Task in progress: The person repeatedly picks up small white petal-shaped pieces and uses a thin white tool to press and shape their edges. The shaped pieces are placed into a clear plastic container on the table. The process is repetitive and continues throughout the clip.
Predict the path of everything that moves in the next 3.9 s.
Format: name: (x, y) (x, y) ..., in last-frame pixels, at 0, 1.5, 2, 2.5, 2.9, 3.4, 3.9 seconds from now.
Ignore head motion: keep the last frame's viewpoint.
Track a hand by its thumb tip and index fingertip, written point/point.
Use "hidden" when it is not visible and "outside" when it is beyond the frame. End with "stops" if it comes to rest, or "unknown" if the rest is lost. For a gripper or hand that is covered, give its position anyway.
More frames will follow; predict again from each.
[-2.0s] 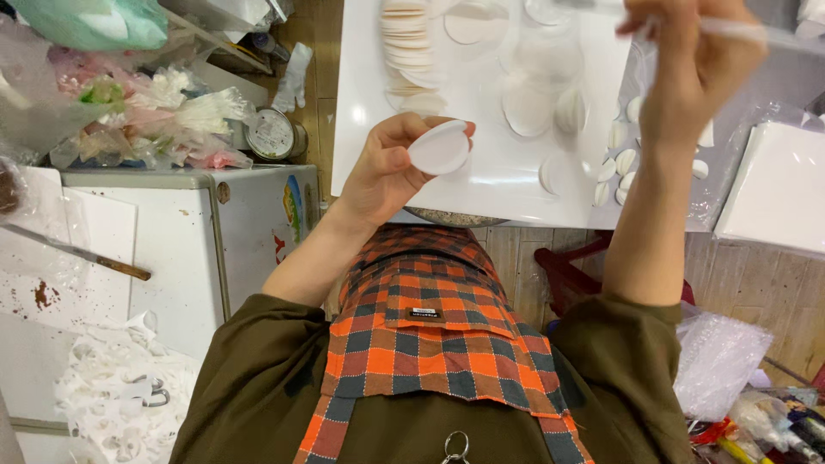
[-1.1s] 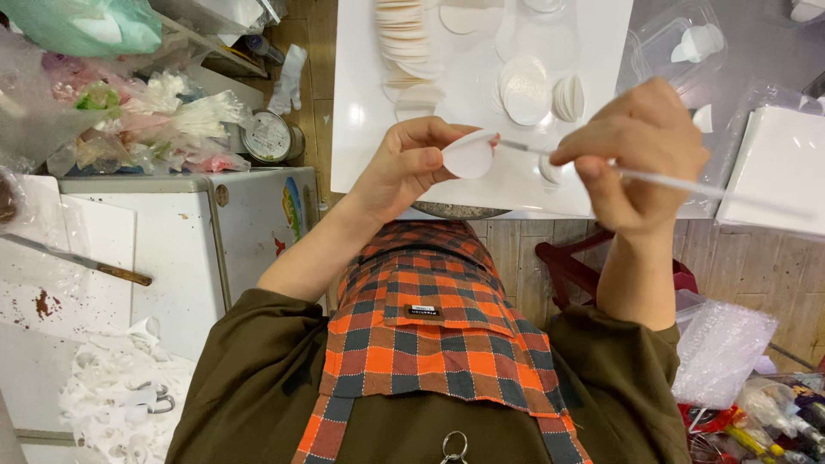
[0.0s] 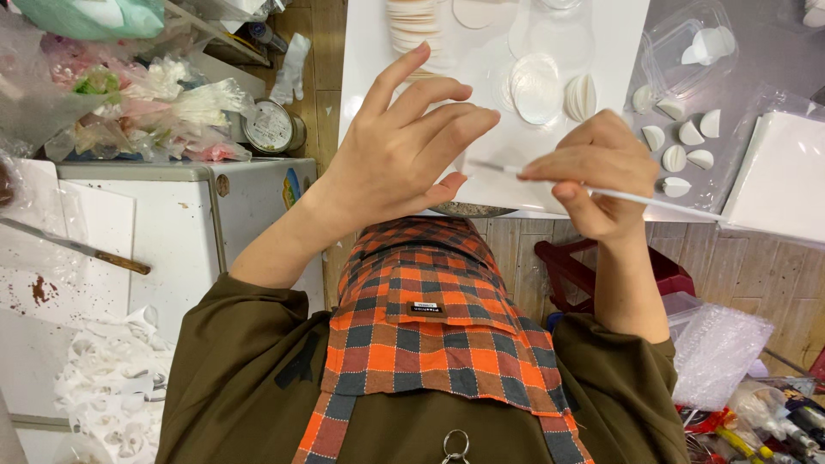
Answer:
thin white brush: (638, 198) (667, 251) (649, 243) (640, 243) (607, 230) (568, 161) (567, 164)
folded white petal piece: hidden (621, 224) (604, 220) (592, 218) (560, 198) (511, 130) (512, 135)
folded white petal piece: (482, 8) hidden hidden hidden (483, 74) (505, 125) (512, 135)
left hand: (452, 168)/(485, 119) (485, 39)/(481, 34) unknown
right hand: (550, 181)/(533, 167) (629, 230)/(646, 229) (613, 226)/(631, 222) (602, 222)/(618, 219) (568, 201)/(587, 195) (515, 144)/(533, 136) (514, 147)/(532, 138)

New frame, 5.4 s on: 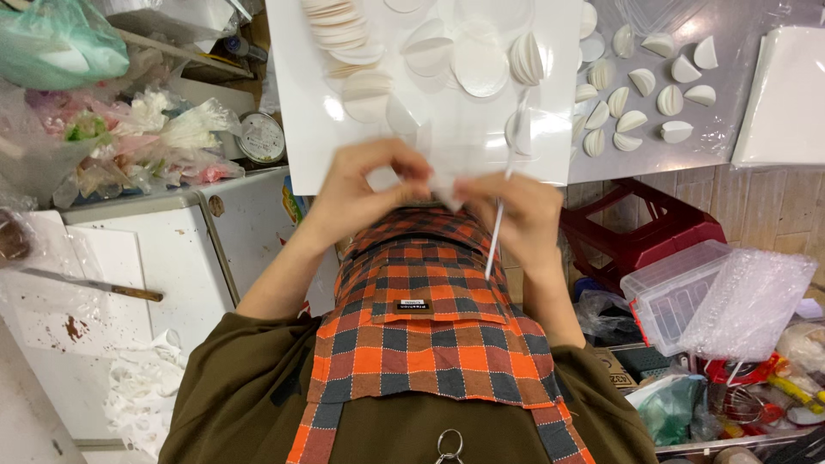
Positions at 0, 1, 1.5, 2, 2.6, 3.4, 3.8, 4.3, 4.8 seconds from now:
thin white brush: (505, 187) (470, 102) (506, 120) (565, 133) (562, 134) (555, 128) (552, 121) (517, 133) (537, 123)
folded white petal piece: (445, 191) hidden hidden (455, 144) stops
layered white petal piece: hidden (404, 79) (431, 125) (497, 116) (493, 115) (490, 112) (491, 108) (453, 117) (465, 128)
folded white petal piece: hidden hidden outside outside outside (411, 13) (432, 102) (444, 113) (458, 128)
left hand: (426, 187)/(423, 173) (377, 84)/(372, 71) (408, 111)/(401, 96) outside (415, 27)/(389, 6) (388, 3)/(384, 7) (426, 76)/(429, 69) (448, 100)/(442, 71) (447, 113)/(440, 92)
right hand: (463, 195)/(465, 180) (431, 105)/(450, 74) (456, 136)/(462, 120) (513, 121)/(525, 117) (512, 121)/(522, 114) (506, 118)/(516, 112) (501, 114)/(514, 106) (471, 136)/(482, 122) (485, 129)/(498, 112)

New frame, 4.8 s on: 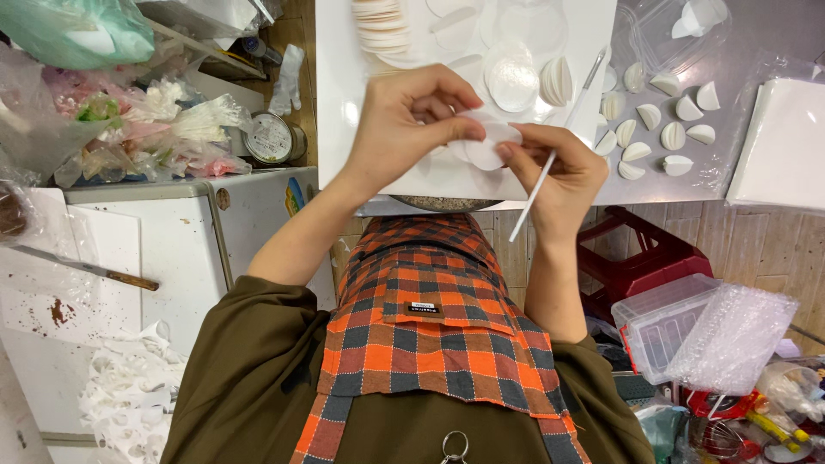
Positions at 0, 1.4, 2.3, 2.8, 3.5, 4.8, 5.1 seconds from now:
thin white brush: (557, 146) (574, 170) outside (652, 58) (634, 200) (560, 240) (558, 244)
folded white petal piece: (483, 158) (483, 158) (483, 158) (483, 158) hidden (493, 199) (494, 202)
layered white petal piece: (490, 144) (499, 171) (421, 135) (418, 123) (460, 166) (489, 193) (492, 197)
folded white petal piece: (487, 143) (497, 169) hidden hidden hidden hidden hidden
left hand: (477, 129)/(471, 108) (484, 207)/(492, 166) (401, 160)/(414, 126) (384, 133)/(411, 113) (425, 165)/(454, 151) (458, 209)/(479, 180) (466, 219)/(481, 183)
right hand: (506, 147)/(521, 132) (522, 171)/(541, 161) outside unknown

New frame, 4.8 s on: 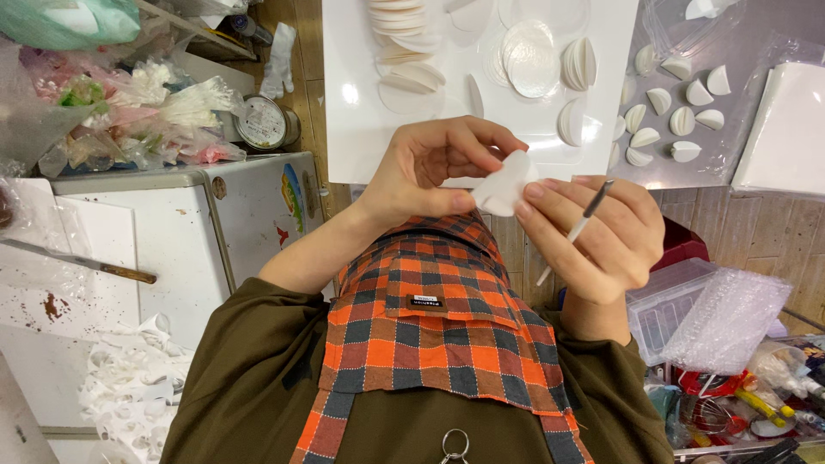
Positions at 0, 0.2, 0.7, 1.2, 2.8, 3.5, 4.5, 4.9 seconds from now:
thin white brush: (576, 231) (574, 235) (571, 223) (573, 193) hidden (584, 211) (576, 163) (570, 158)
layered white petal piece: (503, 183) (505, 187) (507, 183) (503, 179) (421, 110) (444, 138) (532, 155) (524, 149)
left hand: (470, 200)/(491, 168) (478, 210)/(493, 172) (476, 217)/(494, 172) (487, 182)/(489, 169) (403, 100)/(408, 77) (430, 124)/(442, 99) outside (453, 1)/outside
right hand: (527, 212)/(525, 206) (526, 205)/(520, 207) (517, 200)/(516, 201) (516, 177)/(525, 181) outside (546, 201)/(525, 189) (534, 160)/(550, 146) (526, 153)/(545, 134)

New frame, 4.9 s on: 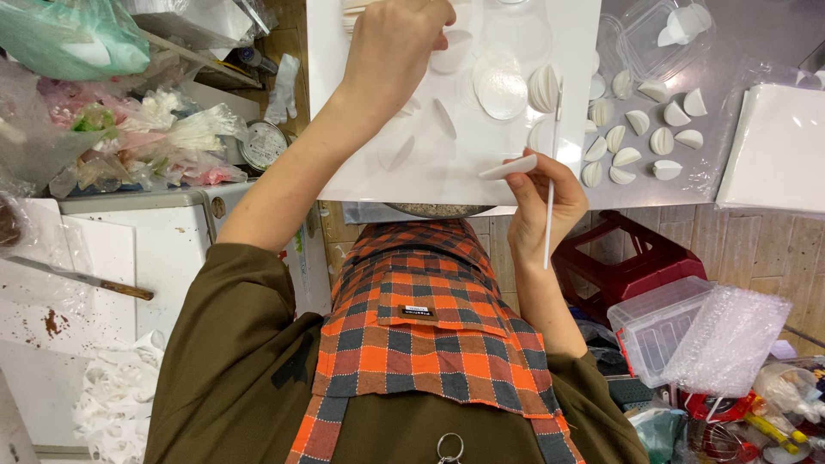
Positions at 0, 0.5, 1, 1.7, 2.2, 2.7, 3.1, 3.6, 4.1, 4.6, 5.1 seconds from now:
thin white brush: (552, 175) (548, 146) (552, 131) (551, 129) (534, 141) (527, 150) (523, 159) (560, 179) (557, 177) (559, 225) (717, 149)
layered white petal piece: (508, 168) (492, 132) (494, 116) (485, 128) (474, 135) (480, 159) (480, 168) (496, 170) (501, 190) (533, 226) (718, 111)
folded white petal piece: (451, 50) (464, 40) (489, 113) (483, 126) hidden hidden hidden hidden hidden hidden hidden
left hand: (437, 33)/(439, 21) (448, 62)/(433, 66) (471, 121)/(459, 122) (482, 122)/(479, 103) (474, 134)/(479, 109) (480, 183)/(483, 139) (477, 198)/(475, 153) (500, 198)/(514, 132) (481, 236)/(512, 157) (517, 245)/(541, 207) (482, 181)/(489, 134)
right hand: (509, 171)/(527, 153) (498, 140)/(512, 133) (501, 119)/(512, 113) (497, 131)/(513, 124) (478, 155)/(493, 133) (488, 161)/(496, 145) (487, 172)/(493, 156) (495, 179)/(525, 158) (516, 205)/(543, 186) (517, 237)/(544, 227) (728, 88)/(727, 110)

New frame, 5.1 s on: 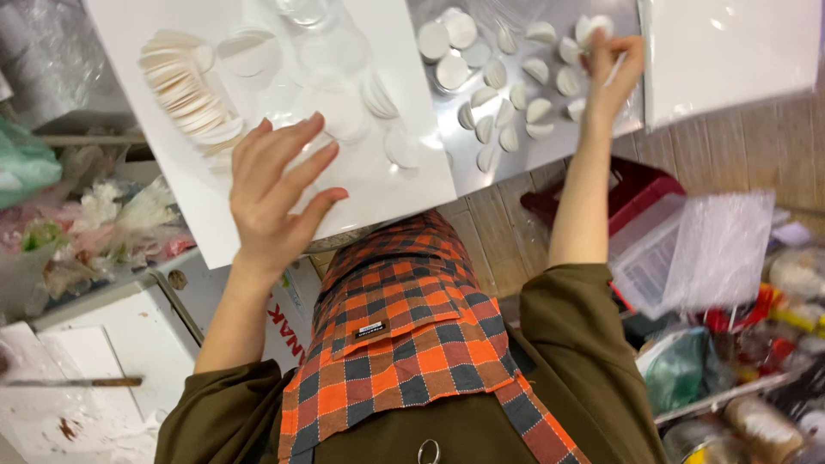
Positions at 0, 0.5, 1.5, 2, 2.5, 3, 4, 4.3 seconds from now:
thin white brush: (614, 70) (578, 50) (433, 132) (422, 125) (455, 121) (427, 145) (401, 143) (398, 144)
folded white petal piece: hidden (297, 144) hidden hidden hidden (302, 192) (344, 171) (344, 167)
layered white petal piece: (593, 32) outside stops
folded white petal piece: hidden (249, 37) (339, 105) (350, 145) (396, 140) (367, 171) (335, 179) (332, 174)
left hand: (353, 193)/(334, 147) (236, 59)/(215, 31) (319, 115)/(308, 117) (319, 142)/(305, 134) (291, 187)/(263, 183) (275, 209)/(268, 202) (295, 167)/(280, 135) (296, 167)/(285, 134)
right hand: (601, 2)/(610, 26) outside (388, 133)/(395, 109) (378, 145)/(388, 134) (409, 135)/(420, 116) (385, 159)/(389, 142) (357, 186)/(367, 158) (361, 178)/(366, 160)

